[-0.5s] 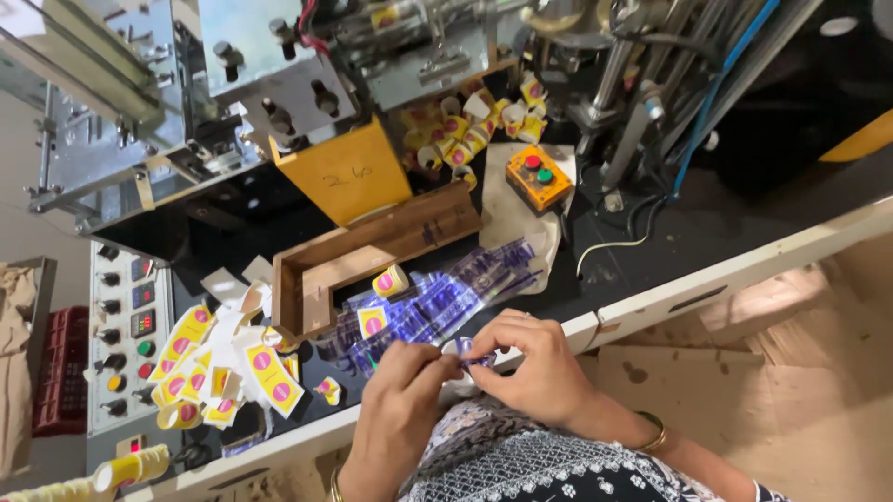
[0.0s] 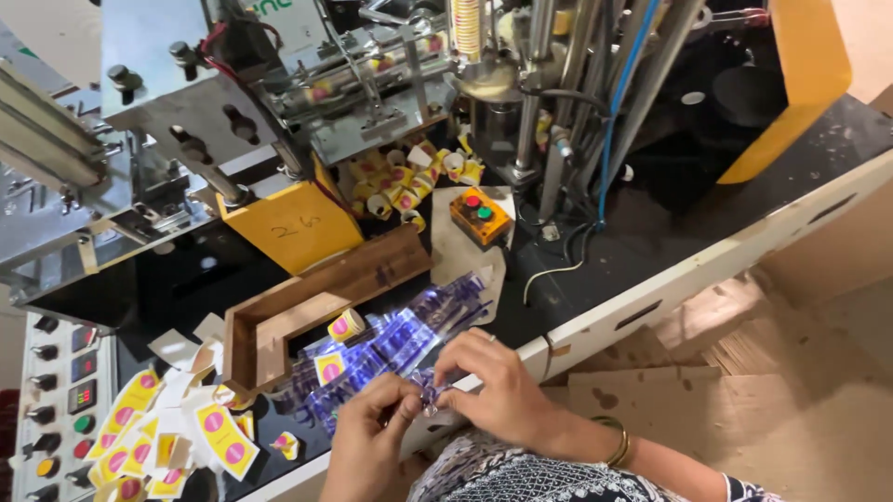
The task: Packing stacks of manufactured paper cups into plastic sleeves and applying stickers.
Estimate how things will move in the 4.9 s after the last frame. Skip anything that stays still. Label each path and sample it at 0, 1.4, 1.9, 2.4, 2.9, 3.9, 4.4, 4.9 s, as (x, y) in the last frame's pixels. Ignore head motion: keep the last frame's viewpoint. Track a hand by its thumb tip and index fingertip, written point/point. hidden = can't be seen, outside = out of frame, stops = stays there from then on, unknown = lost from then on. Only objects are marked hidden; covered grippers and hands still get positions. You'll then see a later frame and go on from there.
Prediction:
plastic sleeve packed with cups: (426, 397) outside hidden hidden hidden hidden hidden hidden
yellow paper cup with pink logo: (346, 325) (346, 325) (346, 325) (382, 310) (310, 304) (264, 323) stops
long stack of yellow paper cups: (467, 28) (467, 28) (467, 28) (467, 28) (467, 28) outside outside hidden
left hand: (425, 405)/(422, 415) outside outside (390, 327)/(405, 301) (324, 316)/(322, 302) outside outside outside
right hand: (441, 403)/(444, 384) outside outside outside/(468, 468) (518, 381)/(509, 348) unknown

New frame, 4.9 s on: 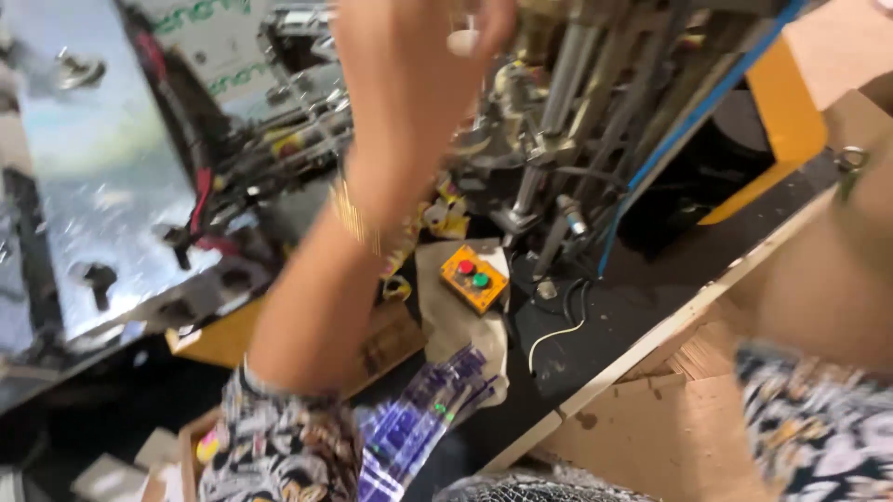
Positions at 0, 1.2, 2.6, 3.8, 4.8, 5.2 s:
yellow paper cup with pink logo: hidden hidden hidden (389, 409) outside outside
left hand: (482, 67)/outside (354, 377)/(333, 351) (370, 378)/(343, 350) (379, 415)/(371, 398) outside outside

